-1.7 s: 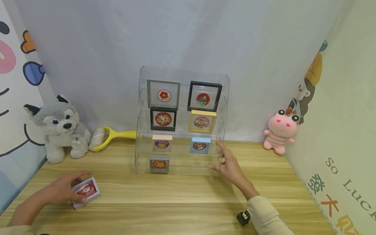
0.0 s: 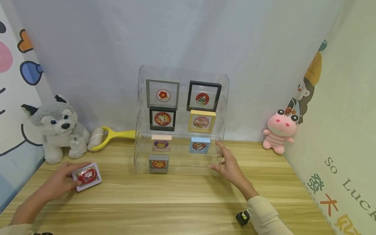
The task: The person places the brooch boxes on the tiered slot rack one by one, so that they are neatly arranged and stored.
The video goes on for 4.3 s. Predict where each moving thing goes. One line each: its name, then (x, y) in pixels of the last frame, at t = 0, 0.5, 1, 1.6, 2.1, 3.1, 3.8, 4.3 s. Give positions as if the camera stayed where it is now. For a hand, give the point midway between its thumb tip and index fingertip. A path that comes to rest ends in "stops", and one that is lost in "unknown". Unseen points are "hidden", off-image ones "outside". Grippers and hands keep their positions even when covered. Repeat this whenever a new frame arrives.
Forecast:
light purple brooch box with red badge: (88, 176) (99, 170) (125, 163) (168, 161) (190, 163) (197, 166) stops
left hand: (92, 170) (100, 164) (124, 157) (164, 156) (187, 157) (194, 160) (193, 160) (189, 155)

